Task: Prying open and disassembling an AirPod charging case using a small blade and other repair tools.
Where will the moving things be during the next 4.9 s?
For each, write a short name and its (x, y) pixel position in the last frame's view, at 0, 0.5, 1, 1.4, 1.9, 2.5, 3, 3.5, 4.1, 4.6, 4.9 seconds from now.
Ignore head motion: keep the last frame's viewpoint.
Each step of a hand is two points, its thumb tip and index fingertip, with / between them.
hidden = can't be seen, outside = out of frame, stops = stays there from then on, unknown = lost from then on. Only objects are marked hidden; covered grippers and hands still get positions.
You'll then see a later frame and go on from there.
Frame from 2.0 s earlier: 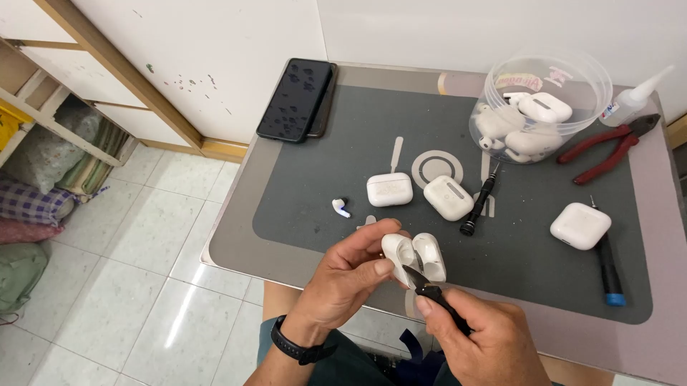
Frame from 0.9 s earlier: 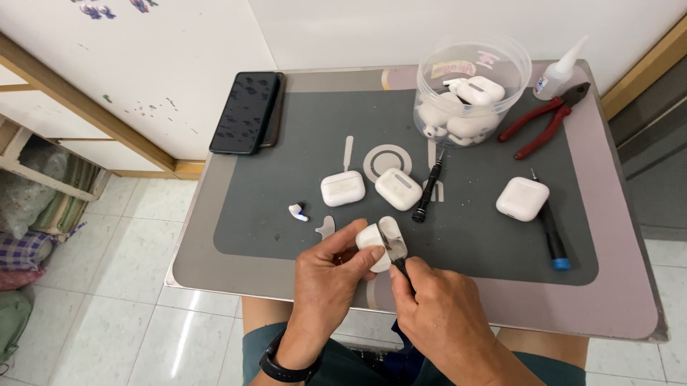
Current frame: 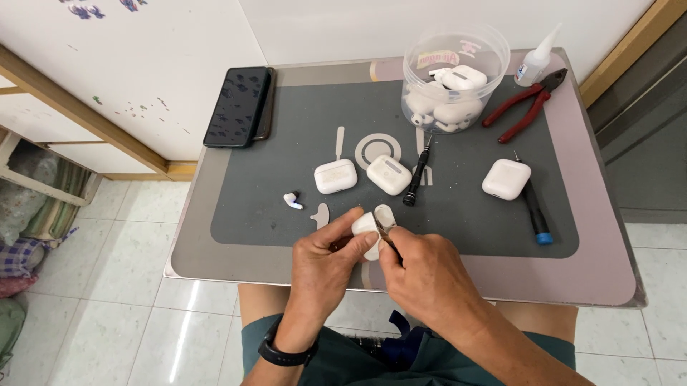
white earbud charging case: (372, 229) (375, 229) (369, 228) (370, 229) (375, 233) (305, 218) (248, 177) stops
white earbud charging case: (335, 176) (335, 176) (335, 176) (335, 176) (335, 176) (335, 176) (335, 176) (335, 176) (335, 176) (399, 263) (397, 258)
black-handled pry blade: (389, 242) (394, 237) (411, 238) (409, 232) (411, 235) (478, 252) (483, 253) (483, 252) (470, 236) (443, 256) (442, 259)
white earbud: (292, 200) (292, 200) (292, 200) (292, 200) (292, 200) (292, 200) (292, 200) (234, 211) (218, 213) stops
left hand: (372, 238)/(362, 210) (369, 232)/(362, 207) (349, 229)/(346, 206) (348, 262)/(356, 208) (379, 269)/(350, 202) (310, 231)/(297, 201) (251, 192)/(229, 162) (234, 227)/(246, 220) (336, 197)/(313, 155) (406, 286)/(403, 240) (383, 247)/(386, 221)
right hand: (390, 242)/(401, 263) (391, 239)/(407, 257) (382, 247)/(392, 228) (397, 233)/(420, 258) (392, 239)/(402, 269) (451, 234)/(442, 232) (457, 229)/(450, 228) (455, 232)/(449, 231) (433, 236)/(429, 225) (409, 272)/(411, 268) (408, 276)/(411, 270)

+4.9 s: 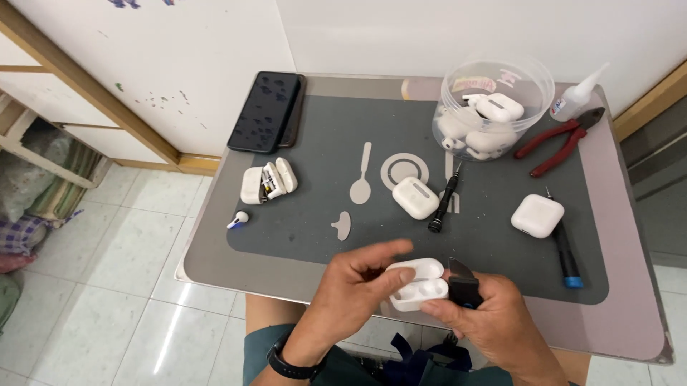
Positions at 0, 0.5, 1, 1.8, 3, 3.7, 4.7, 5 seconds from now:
white earbud charging case: (418, 284) (424, 266) (413, 258) (402, 264) (394, 259) (393, 257) (390, 251) (384, 244)
black-handled pry blade: (464, 289) (472, 280) (491, 289) (460, 288) (416, 297) (415, 296) (419, 275) (408, 269)
left hand: (408, 274)/(411, 246) (390, 261)/(391, 238) (400, 280)/(398, 246) (393, 265)/(389, 229) (373, 251)/(379, 225) (375, 254)/(377, 225) (394, 254)/(395, 229) (390, 242)/(378, 221)
right hand: (427, 304)/(429, 297) (435, 290)/(443, 303) (480, 282)/(464, 278) (411, 299)/(438, 260) (409, 303)/(416, 341) (407, 306)/(431, 336) (411, 278)/(434, 300) (405, 268)/(425, 290)

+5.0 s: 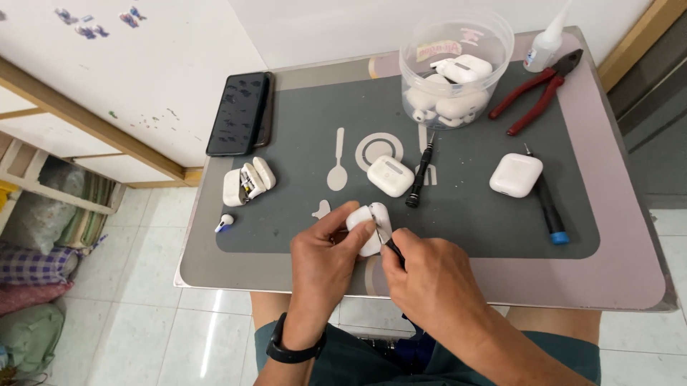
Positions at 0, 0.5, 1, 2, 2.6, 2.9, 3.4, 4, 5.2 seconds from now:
white earbud charging case: (368, 227) (366, 224) (371, 221) hidden (282, 135) stops
white earbud charging case: (390, 176) (390, 176) (390, 176) (390, 176) (403, 247) (387, 242) (379, 241) (365, 243) (386, 237)
black-handled pry blade: (393, 249) (420, 231) (400, 226) (499, 241) (478, 252) (446, 230) (451, 236) (402, 283) (409, 261)
left hand: (370, 224)/(359, 205) (357, 220)/(351, 201) (365, 202)/(350, 199) (308, 131)/(294, 124) (400, 254)/(412, 223) (377, 224)/(384, 247) (350, 214)/(380, 219) (331, 223)/(358, 209) (382, 223)/(378, 215)
right hand: (390, 248)/(412, 267) (400, 236)/(427, 259) (393, 241)/(393, 261) (488, 231)/(475, 209) (432, 258)/(428, 223) (398, 244)/(397, 233) (406, 239)/(401, 215) (400, 293)/(404, 318) (405, 270)/(445, 296)

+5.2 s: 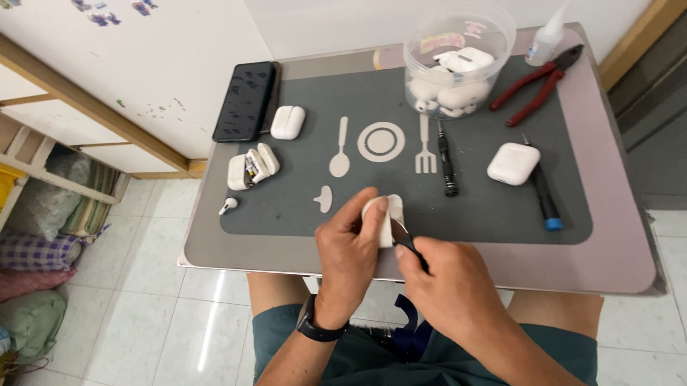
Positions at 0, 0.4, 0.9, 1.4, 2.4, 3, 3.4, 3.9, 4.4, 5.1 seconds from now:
white earbud charging case: (385, 219) (389, 213) (399, 225) (391, 211) (379, 218) (376, 212) (377, 213) (382, 214) (380, 212) (370, 213)
black-handled pry blade: (407, 242) (402, 233) (412, 237) (404, 230) (428, 230) (402, 245) (401, 245) (404, 246) (405, 246) (388, 260)
left hand: (381, 205)/(378, 198) (375, 194)/(373, 188) (394, 203)/(392, 196) (383, 198)/(381, 192) (363, 197)/(368, 181) (356, 194)/(360, 178) (360, 197)/(360, 178) (364, 197)/(365, 180) (362, 195)/(365, 180) (348, 196)/(356, 181)
right hand: (403, 251)/(441, 275) (398, 235)/(416, 264) (409, 247)/(417, 287) (404, 246)/(413, 250) (390, 225)/(396, 222) (390, 252)/(388, 280) (389, 249)/(383, 270) (391, 252)/(386, 273) (393, 255)/(386, 275) (375, 263)/(380, 310)

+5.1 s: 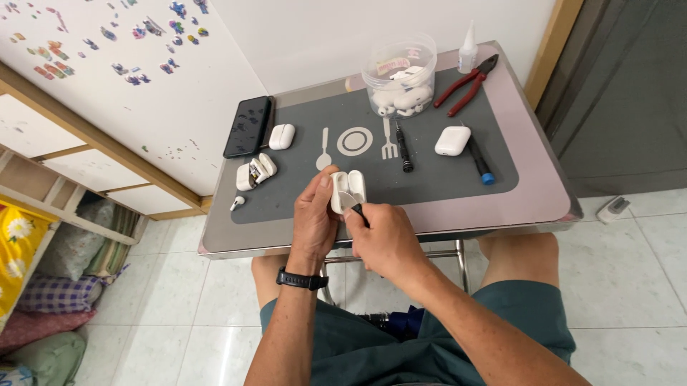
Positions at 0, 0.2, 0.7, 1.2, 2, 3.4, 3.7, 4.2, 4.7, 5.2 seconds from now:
white earbud charging case: (348, 191) (341, 192) (344, 192) (362, 192) (358, 183) (353, 190) (354, 191) (353, 188) (353, 189) (357, 194)
black-handled pry blade: (356, 210) (348, 214) (351, 213) (376, 202) hidden (380, 186) (391, 191) (371, 206) (368, 204) (372, 215)
left hand: (328, 178)/(335, 168) (320, 182)/(327, 171) (324, 184)/(325, 172) (360, 188)/(351, 172) (358, 178)/(344, 170) (343, 177)/(341, 167) (340, 175)/(342, 168) (336, 176)/(337, 166) (337, 176)/(338, 166) (343, 182)/(343, 171)
right hand: (347, 213)/(355, 249) (340, 213)/(355, 244) (341, 215)/(362, 241) (368, 211)/(377, 233) (373, 196)/(379, 202) (349, 196)/(365, 197) (370, 196)/(375, 191) (365, 209)/(364, 214) (361, 209)/(362, 233) (360, 212)/(360, 231)

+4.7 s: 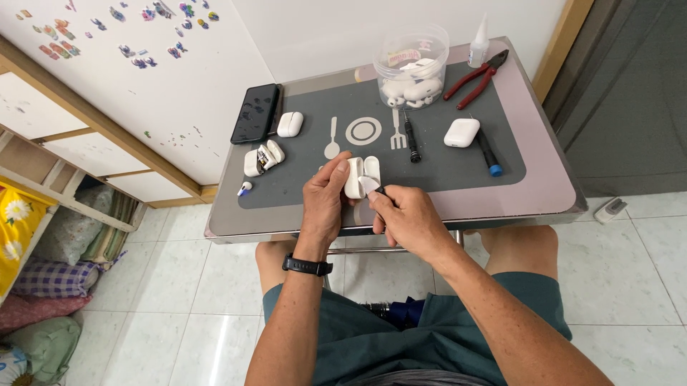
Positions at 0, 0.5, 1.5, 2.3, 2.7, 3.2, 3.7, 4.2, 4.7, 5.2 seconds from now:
white earbud charging case: (362, 177) (365, 183) (362, 180) (361, 173) (360, 175) (349, 178) (349, 176) stops
black-handled pry blade: (379, 191) (382, 201) (392, 189) (386, 181) (383, 178) (380, 175) (364, 186) (361, 186) (356, 186) (355, 183)
left hand: (347, 163)/(348, 154) (353, 169)/(352, 159) (358, 170)/(349, 162) (360, 169)/(347, 160) (347, 164)/(340, 156) (334, 163)/(338, 153) (336, 164)/(340, 155) (332, 164)/(337, 155) (331, 168)/(328, 154) (337, 169)/(332, 154)
right hand: (372, 195)/(372, 219) (371, 198)/(370, 217) (376, 191)/(382, 205) (371, 194)/(379, 196) (378, 185)/(387, 200) (376, 175)/(379, 199) (355, 190)/(358, 213) (353, 188)/(352, 206) (351, 183)/(356, 210) (353, 185)/(363, 206)

